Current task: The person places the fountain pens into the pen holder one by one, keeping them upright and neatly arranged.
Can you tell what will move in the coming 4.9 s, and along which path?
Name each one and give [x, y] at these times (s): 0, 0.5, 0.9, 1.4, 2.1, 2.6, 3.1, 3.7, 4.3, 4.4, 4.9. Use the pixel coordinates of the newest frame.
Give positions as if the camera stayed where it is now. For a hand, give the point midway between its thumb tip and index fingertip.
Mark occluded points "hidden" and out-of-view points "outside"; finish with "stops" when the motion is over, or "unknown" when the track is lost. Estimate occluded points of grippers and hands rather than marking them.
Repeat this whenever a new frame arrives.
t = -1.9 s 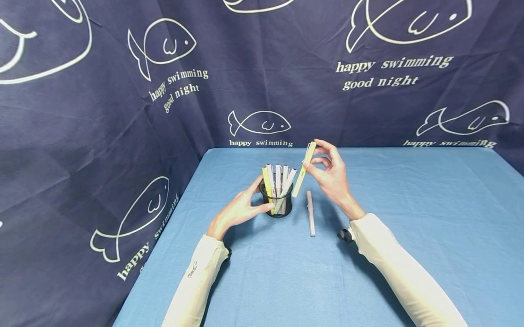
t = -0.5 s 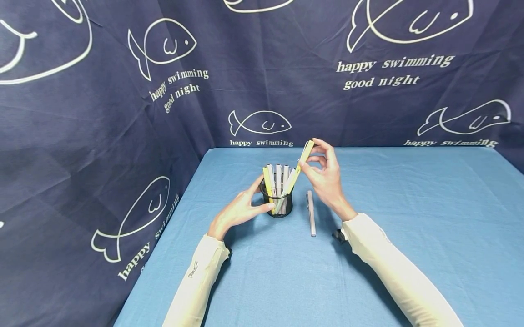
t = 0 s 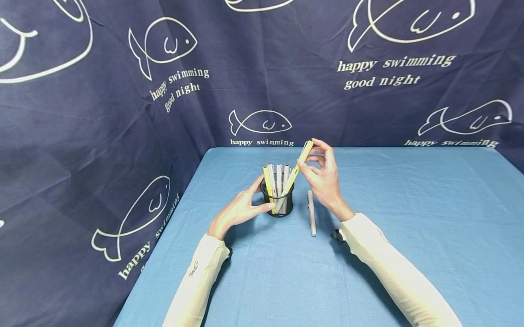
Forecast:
yellow fountain pen: [298, 168] [296, 170] [284, 193] stops
right hand: [311, 152] [307, 153] [305, 155] [319, 156] [329, 159] [333, 160] [336, 163] [337, 165] [334, 168] stops

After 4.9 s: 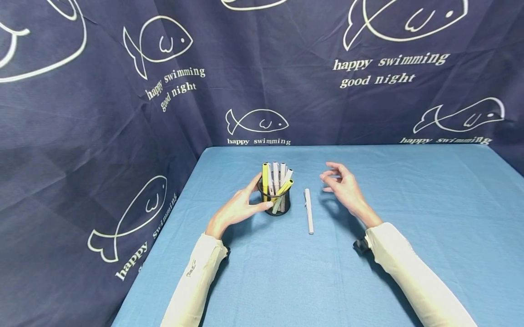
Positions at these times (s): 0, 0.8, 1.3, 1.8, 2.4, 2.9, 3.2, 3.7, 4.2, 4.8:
right hand: [330, 169] [328, 174] [325, 178] [322, 182] [318, 186] [317, 189] [317, 191] [315, 193] [311, 195] [310, 196]

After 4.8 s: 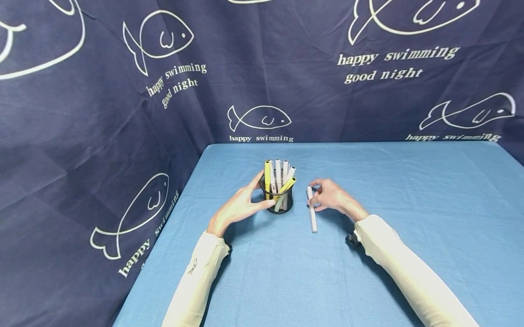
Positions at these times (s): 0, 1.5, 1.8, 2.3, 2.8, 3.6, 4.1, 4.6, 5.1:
pale pink fountain pen: [312, 210] [313, 209] [313, 208] [313, 200] [314, 194] [315, 182] [312, 178] [309, 174] [305, 170]
right hand: [313, 195] [314, 196] [315, 194] [318, 185] [321, 179] [324, 166] [321, 161] [318, 157] [315, 152]

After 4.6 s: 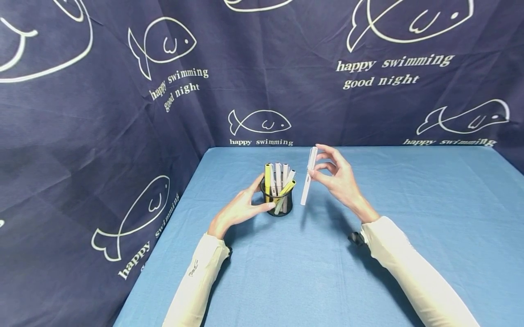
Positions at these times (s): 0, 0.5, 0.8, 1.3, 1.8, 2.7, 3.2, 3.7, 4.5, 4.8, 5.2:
pale pink fountain pen: [309, 176] [305, 173] [301, 173] [296, 174] [293, 171] [290, 168] [290, 170] [288, 170] [285, 170] [277, 190] [277, 190]
right hand: [318, 160] [315, 156] [312, 156] [308, 158] [305, 154] [304, 153] [303, 154] [300, 154] [295, 156] [294, 157] [299, 158]

